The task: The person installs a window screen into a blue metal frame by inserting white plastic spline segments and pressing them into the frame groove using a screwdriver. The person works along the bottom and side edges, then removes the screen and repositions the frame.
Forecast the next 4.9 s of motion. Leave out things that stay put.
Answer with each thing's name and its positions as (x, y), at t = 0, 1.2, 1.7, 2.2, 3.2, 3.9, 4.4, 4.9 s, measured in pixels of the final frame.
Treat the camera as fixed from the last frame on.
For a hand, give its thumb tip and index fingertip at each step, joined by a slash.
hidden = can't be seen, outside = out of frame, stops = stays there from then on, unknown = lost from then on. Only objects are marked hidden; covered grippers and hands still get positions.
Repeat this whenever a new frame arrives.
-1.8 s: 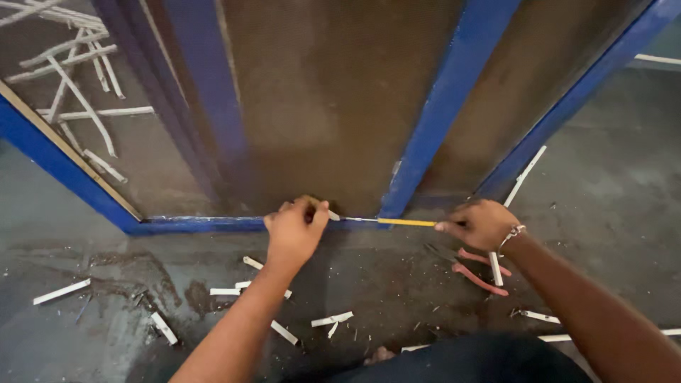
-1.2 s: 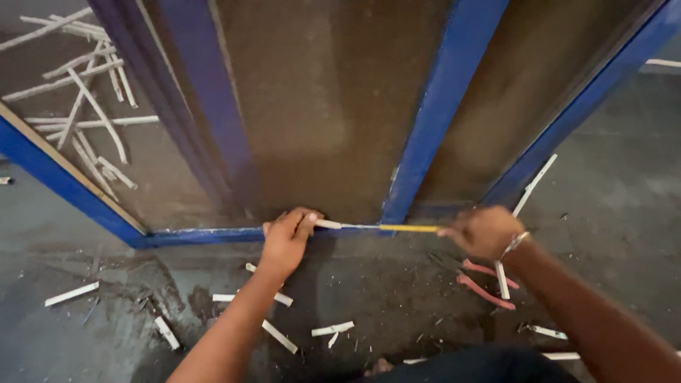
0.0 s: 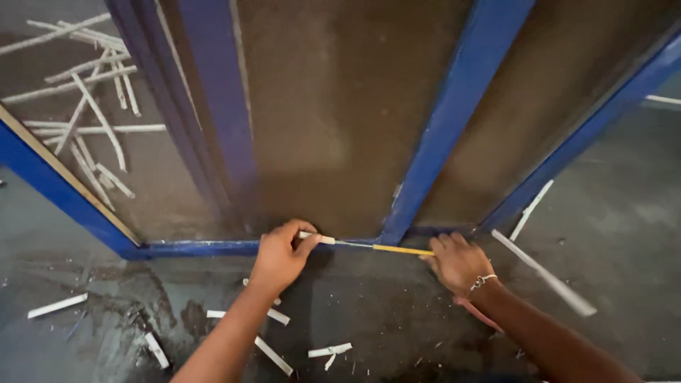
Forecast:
screwdriver with green handle and yellow shaft: (413, 251) outside outside (420, 97) (263, 206) (273, 193) (293, 186) (368, 176)
blue window frame with mesh screen: (362, 90) outside (225, 47) (238, 70) (264, 97) stops
red-handled pliers: (476, 310) (476, 310) (476, 310) (476, 310) (461, 292) (457, 291) (451, 287) (582, 169)
long white spline strip: hidden (148, 147) (302, 234) (360, 242) stops
short white spline piece: (316, 237) (384, 296) stops
left hand: (318, 238)/(311, 233) (148, 162)/(162, 139) (233, 205)/(246, 206) (315, 256)/(299, 215) (174, 152)/(192, 160) (223, 149)/(216, 140) (266, 155)/(261, 139) (401, 149)/(390, 142)
right hand: (423, 258)/(434, 247) outside outside (430, 120)/(409, 96) (455, 309)/(464, 268) (461, 299)/(468, 269) (449, 287)/(457, 262) (537, 163)/(530, 157)

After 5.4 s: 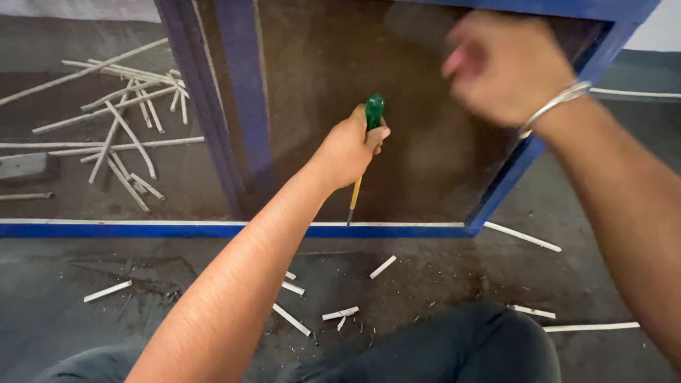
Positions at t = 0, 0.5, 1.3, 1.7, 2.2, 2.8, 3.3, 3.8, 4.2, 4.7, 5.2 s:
screwdriver with green handle and yellow shaft: (362, 165) (362, 165) (362, 163) (362, 159) (358, 184) (352, 315) (408, 245) (404, 311) (420, 246) (415, 295) (412, 298)
red-handled pliers: (460, 55) (411, 86) (411, 137) (480, 273) stops
left hand: (387, 130)/(379, 129) (382, 128)/(375, 125) (372, 150)/(364, 132) (330, 244)/(326, 217) (330, 247)/(322, 216) (328, 247)/(323, 216) (333, 242)/(325, 213) (329, 239)/(327, 215) (328, 238)/(327, 213) (330, 242)/(325, 215) (338, 223)/(322, 216)
right hand: (449, 74)/(438, 46) (421, 107)/(409, 105) (426, 150)/(429, 135) (438, 204)/(446, 186) (345, 149)/(344, 140) (338, 381)/(335, 370) (424, 258)/(415, 231) (397, 275)/(401, 294) (428, 261)/(423, 246) (429, 320)/(424, 305) (430, 321)/(418, 310)

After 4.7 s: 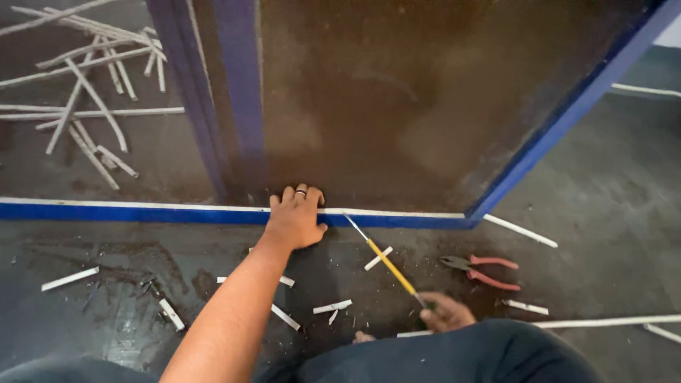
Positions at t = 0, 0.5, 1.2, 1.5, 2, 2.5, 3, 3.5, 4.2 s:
screwdriver with green handle and yellow shaft: (406, 285) (403, 288) (478, 272) (450, 249) (444, 232) (420, 207) (429, 268) (419, 268) (422, 247)
left hand: (322, 229)/(318, 201) (332, 209)/(314, 201) (337, 210)/(317, 199) (337, 210)/(315, 202) (339, 212)/(318, 201) (342, 213)/(322, 203) (334, 212)/(319, 202) (332, 216)/(320, 206) (326, 214)/(318, 205)
right hand: (420, 312)/(415, 296) (421, 312)/(409, 300) (503, 289)/(494, 283) (471, 260)/(462, 254) (463, 239)/(460, 235) (423, 204)/(434, 213) (446, 284)/(437, 275) (437, 284)/(430, 274) (448, 258)/(441, 249)

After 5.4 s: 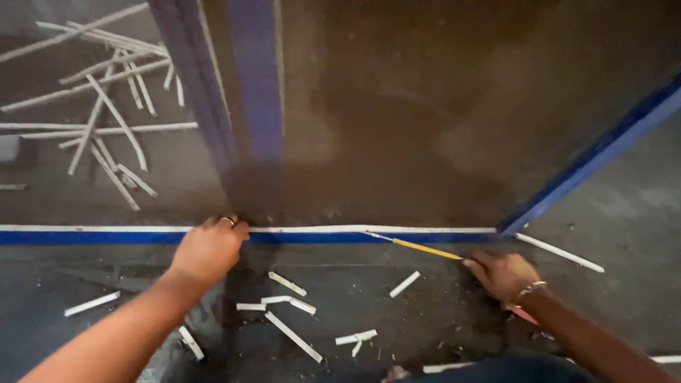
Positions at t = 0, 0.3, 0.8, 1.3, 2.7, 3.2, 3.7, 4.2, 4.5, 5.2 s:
screwdriver with green handle and yellow shaft: (452, 256) (456, 245) (453, 238) (442, 253) (421, 241) (417, 239) (393, 260) (420, 248) (438, 245) (427, 248)
left hand: (239, 241)/(241, 234) (238, 241)/(242, 236) (237, 238)/(240, 232) (237, 240)/(240, 236) (237, 235)/(234, 233) (238, 235)/(236, 232) (239, 235)/(237, 232) (246, 233)/(238, 232) stops
right hand: (468, 259)/(472, 257) (472, 252)/(482, 245) (474, 246)/(496, 247) (449, 257)/(472, 259) (429, 249)/(469, 263) (427, 253)/(460, 256) (395, 262)/(434, 276) (443, 262)/(437, 244) (469, 268)/(452, 246) (458, 264)/(448, 252)

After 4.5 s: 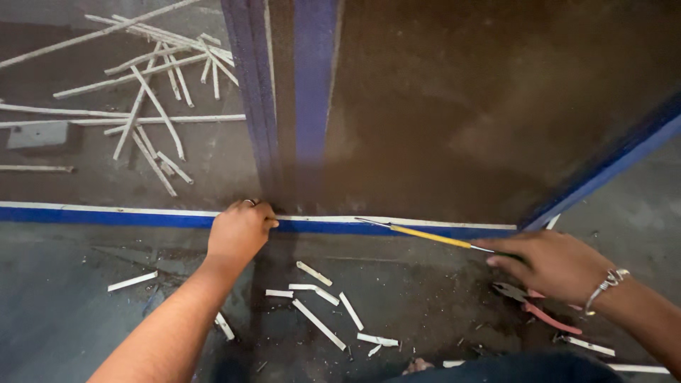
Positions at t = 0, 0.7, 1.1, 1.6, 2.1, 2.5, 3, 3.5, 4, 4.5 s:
screwdriver with green handle and yellow shaft: (463, 244) (453, 246) (460, 241) (456, 248) (454, 247) (440, 236) (442, 237) (438, 236) (421, 241) (417, 230)
right hand: (494, 268)/(477, 246) (485, 262)/(473, 251) (494, 258)/(479, 242) (481, 264)/(463, 247) (478, 264)/(465, 249) (466, 250)/(460, 247) (477, 256)/(461, 240) (463, 252)/(447, 233) (451, 255)/(433, 236) (440, 241)/(421, 224)

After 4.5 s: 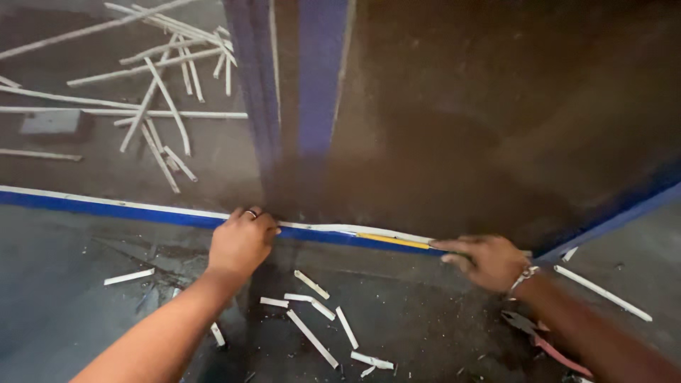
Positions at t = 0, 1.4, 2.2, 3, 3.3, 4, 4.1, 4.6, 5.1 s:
screwdriver with green handle and yellow shaft: (424, 246) (417, 245) (312, 198) (644, 227) (644, 229) (642, 277) (567, 286) (338, 256) (286, 233)
long white spline strip: (399, 235) (399, 235) (399, 235) (410, 239) (414, 240) (409, 248) stops
left hand: (274, 230)/(272, 229) (276, 232)/(272, 230) (280, 227)/(274, 226) (338, 213)/(340, 223) (337, 202)/(339, 211) (349, 222)/(340, 220) (362, 235)/(353, 229) (281, 252)/(278, 235) (233, 234)/(229, 223)
right hand: (448, 259)/(428, 239) (441, 259)/(440, 239) (314, 172)/(319, 167) (598, 227)/(589, 225) (596, 224)/(583, 225) (605, 255)/(580, 253) (510, 255)/(505, 254) (500, 263)/(536, 263) (524, 250)/(577, 246)

